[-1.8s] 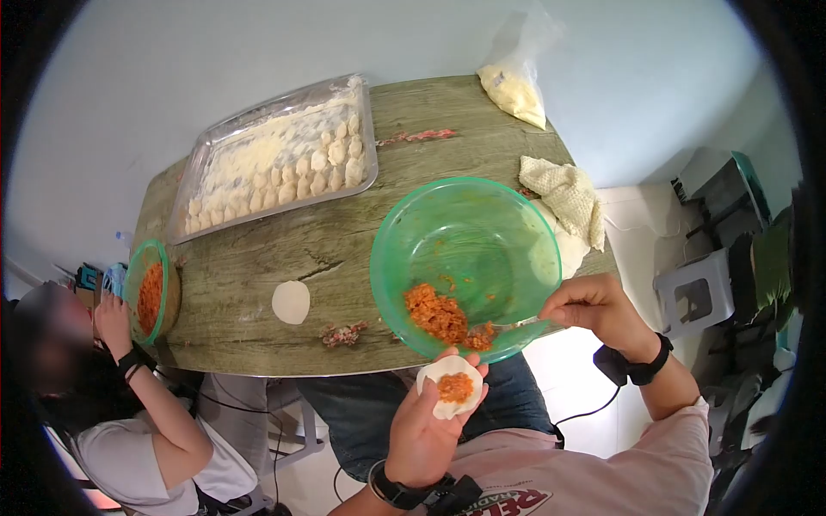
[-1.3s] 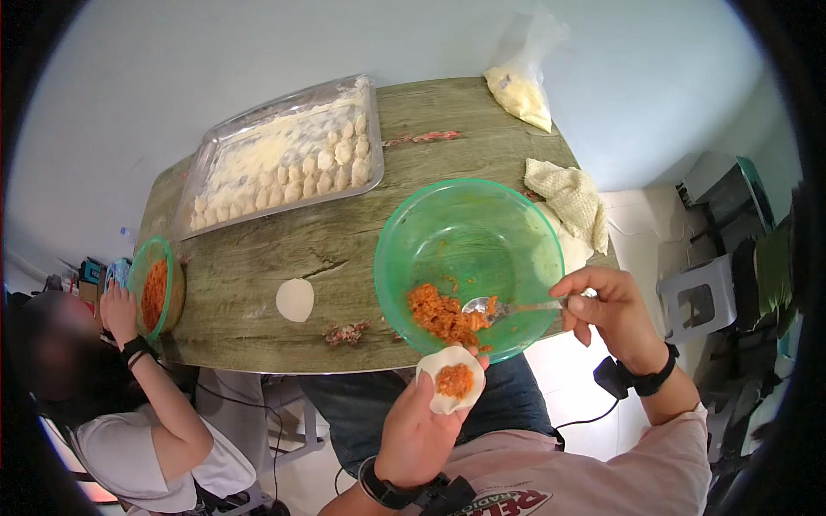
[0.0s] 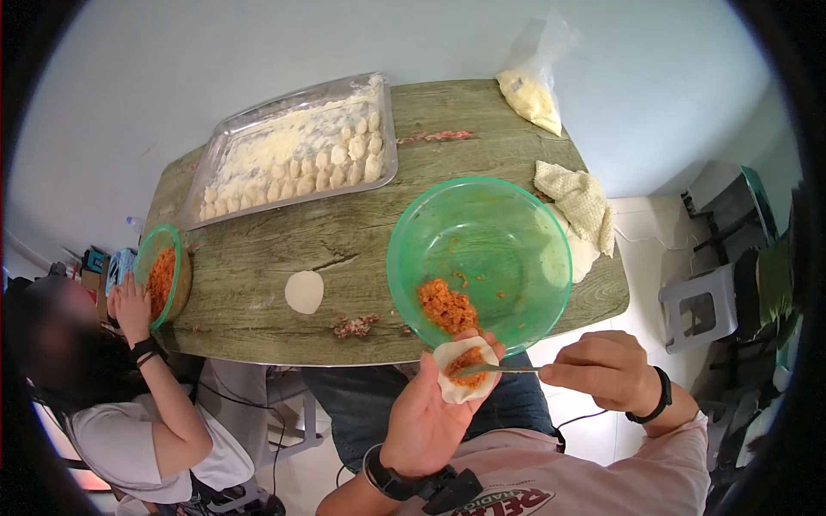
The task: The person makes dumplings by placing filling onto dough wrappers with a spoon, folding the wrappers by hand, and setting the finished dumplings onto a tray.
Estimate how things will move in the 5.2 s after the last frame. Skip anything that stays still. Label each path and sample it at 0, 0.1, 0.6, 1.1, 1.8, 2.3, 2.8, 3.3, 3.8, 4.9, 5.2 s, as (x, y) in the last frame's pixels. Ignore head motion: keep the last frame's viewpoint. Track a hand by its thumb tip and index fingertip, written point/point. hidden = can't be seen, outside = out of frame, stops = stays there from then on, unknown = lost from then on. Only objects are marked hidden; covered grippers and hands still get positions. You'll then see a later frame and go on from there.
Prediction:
metal spoon: (503, 369) (511, 367) (512, 364) (519, 346) (507, 335) (507, 355) (498, 358) stops
dumpling wrapper with orange filling: (466, 369) (465, 369) (468, 371) (441, 374) (475, 397) (474, 398) (444, 393) (477, 390) (473, 398) (474, 404) (480, 404)
large green plastic bowl: (479, 267) (479, 267) (479, 267) (479, 267) (480, 274) (482, 277) (492, 281) stops
left hand: (422, 352)/(474, 332) (419, 351)/(471, 332) (423, 351)/(476, 334) (401, 359)/(453, 341) (454, 378)/(487, 371) (460, 386)/(491, 374) (411, 379)/(456, 358) (445, 396)/(485, 343) (493, 420)/(487, 367) (484, 416)/(482, 383) (490, 417)/(487, 384)
right hand: (567, 380)/(546, 370) (577, 380)/(559, 367) (574, 377)/(559, 361) (588, 353)/(569, 346) (551, 343)/(536, 330) (529, 392)/(520, 374) (535, 414)/(538, 346) (513, 411)/(501, 414) (498, 410)/(498, 389) (502, 402)/(502, 388) (510, 400)/(511, 390)

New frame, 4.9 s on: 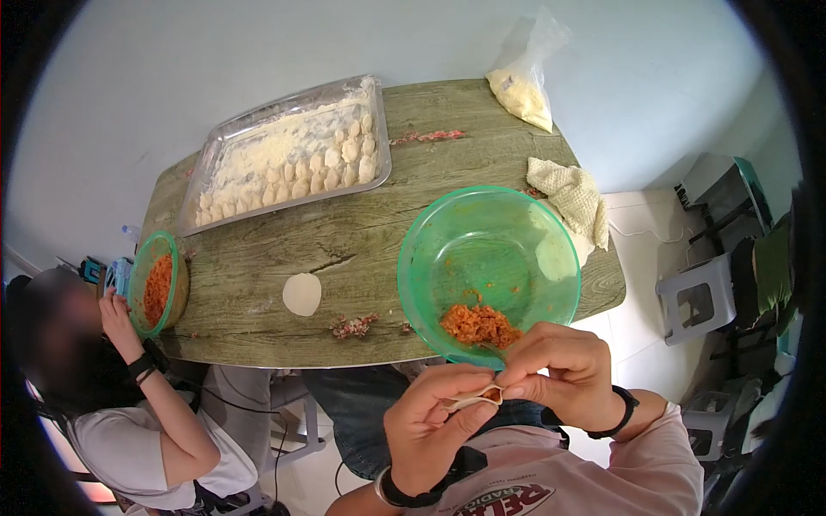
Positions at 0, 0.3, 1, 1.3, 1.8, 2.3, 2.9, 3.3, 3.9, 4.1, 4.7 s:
right hand: (505, 394)/(504, 379) (513, 392)/(512, 381) (514, 388)/(514, 378) (520, 380)/(511, 364) (518, 388)/(516, 377) (514, 388)/(513, 377) (513, 388)/(514, 381) (511, 388)/(506, 373) (519, 383)/(512, 371) stops

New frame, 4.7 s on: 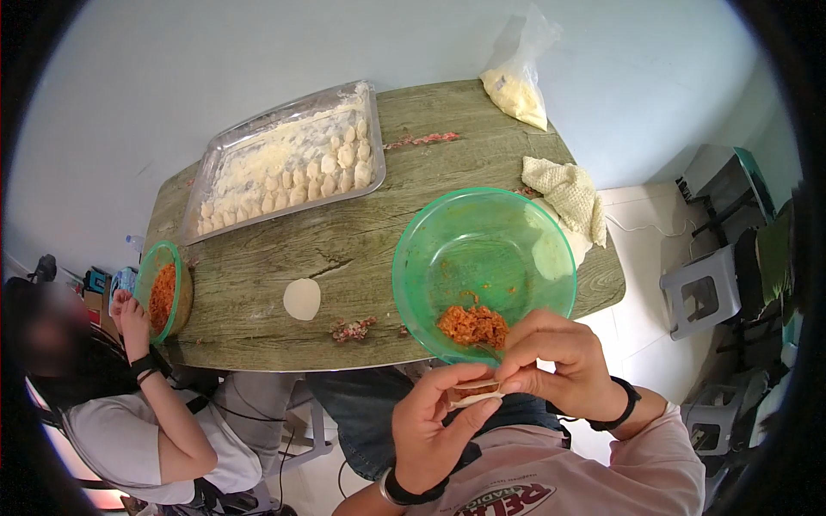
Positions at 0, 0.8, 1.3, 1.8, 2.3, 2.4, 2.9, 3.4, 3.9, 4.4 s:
dumpling wrapper with orange filling: (474, 392) (473, 389) (481, 391) (473, 390) (476, 391) (476, 392) (483, 387) (484, 400) stops
left hand: (491, 404)/(479, 368) (493, 399)/(476, 361) (498, 401)/(476, 356) (496, 398)/(476, 357) (493, 400)/(469, 353) (496, 401)/(472, 354) (495, 397)/(474, 353) (486, 409)/(470, 376) (483, 419)/(461, 396) (468, 413)/(456, 390)
right hand: (502, 384)/(504, 370) (503, 386)/(498, 373) (505, 382)/(507, 373) (499, 390)/(502, 375) (499, 385)/(494, 370) (499, 388)/(494, 376) (504, 385)/(495, 359) (499, 428)/(477, 366) (505, 408)/(491, 374) (498, 410)/(486, 377)

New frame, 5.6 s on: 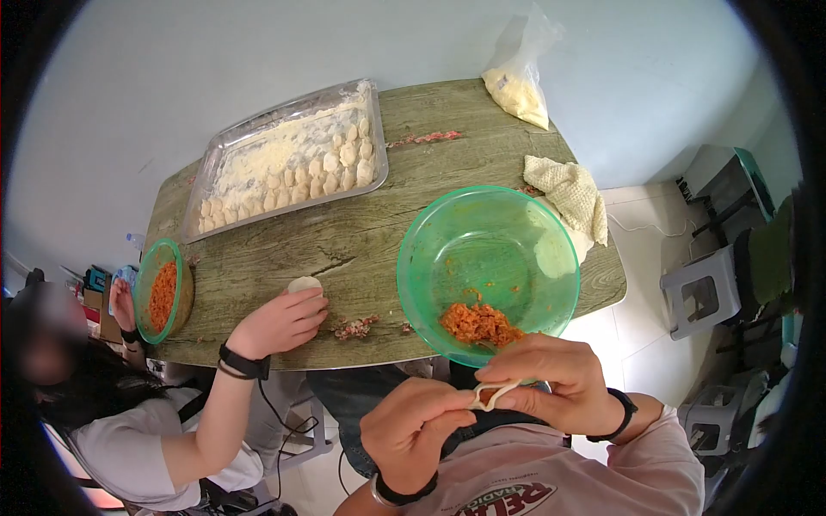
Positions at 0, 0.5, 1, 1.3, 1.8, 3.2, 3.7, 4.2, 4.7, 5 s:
left hand: (473, 406)/(460, 394) (462, 404)/(449, 386) (470, 400)/(458, 391) (471, 395)/(459, 385) (479, 398)/(459, 390) (477, 394)/(468, 386) (489, 404)/(478, 382) (486, 398)/(481, 383) (485, 396)/(476, 377) (475, 406)/(464, 354)
right hand: (500, 405)/(487, 375) (498, 404)/(484, 374) (491, 412)/(477, 377) (492, 403)/(475, 362) (487, 404)/(468, 359) (480, 408)/(465, 358) (485, 406)/(465, 358) (483, 404)/(465, 359) (480, 406)/(464, 356) (485, 399)/(477, 338)

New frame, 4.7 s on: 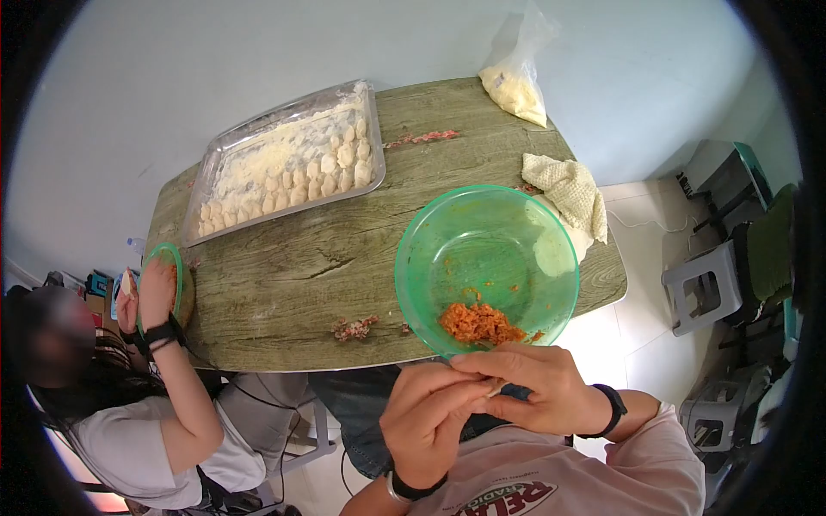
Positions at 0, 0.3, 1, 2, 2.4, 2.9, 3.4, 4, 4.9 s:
dumpling wrapper with orange filling: (493, 386) (482, 381) (487, 389) (410, 391) (433, 415) (447, 419) (454, 416) (455, 426) (446, 405)
left hand: (482, 397)/(474, 378) (472, 407)/(461, 355) (474, 406)/(478, 326) (363, 374)/(434, 361) (393, 390)/(450, 373) (400, 389)/(457, 365) (413, 388)/(480, 368) (426, 399)/(477, 379) (487, 412)/(447, 346)
right hand: (478, 406)/(461, 357) (483, 400)/(474, 339) (489, 403)/(472, 378) (476, 435)/(460, 381) (450, 407)/(416, 365) (437, 391)/(405, 391) (446, 388)/(417, 393) (437, 398)/(417, 407) (491, 341)/(407, 367)

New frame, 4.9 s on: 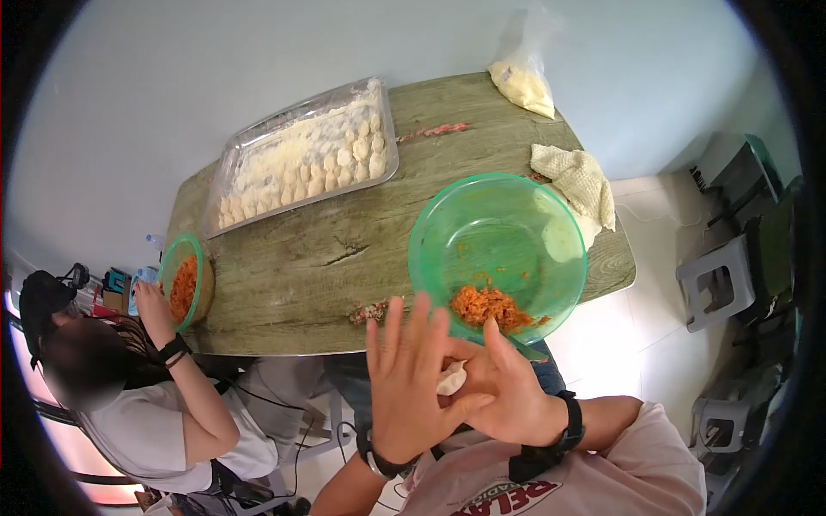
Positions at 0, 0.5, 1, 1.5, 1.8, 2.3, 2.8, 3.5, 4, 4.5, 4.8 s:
dumpling wrapper with orange filling: (452, 379) (475, 377) (328, 177) (328, 135) (334, 147) stops
cream knitted cloth: (578, 182) (578, 182) (578, 182) (578, 182) (578, 182) (578, 182) (578, 182) (565, 166) stops
round white dough wrapper: hidden hidden hidden hidden hidden hidden hidden (588, 214) (586, 217) (588, 211) (605, 203)
left hand: (492, 388)/(453, 321) (485, 388)/(481, 351) (322, 164)/(330, 156) (334, 132)/(325, 128) (332, 148)/(326, 143) (335, 123)/(327, 114) (438, 154)/(437, 153) (452, 334)/(456, 319) (452, 351)/(456, 336) (460, 346)/(463, 332) (451, 346)/(454, 332)
right hand: (495, 315)/(416, 342) (558, 326)/(452, 313) (643, 252)/(645, 227) (600, 260)/(615, 239) (597, 258)/(607, 243) (592, 257)/(601, 242) (604, 242)/(623, 213) (590, 218)/(595, 198) (585, 217)/(589, 205) (584, 216)/(589, 200) (602, 215)/(606, 188)

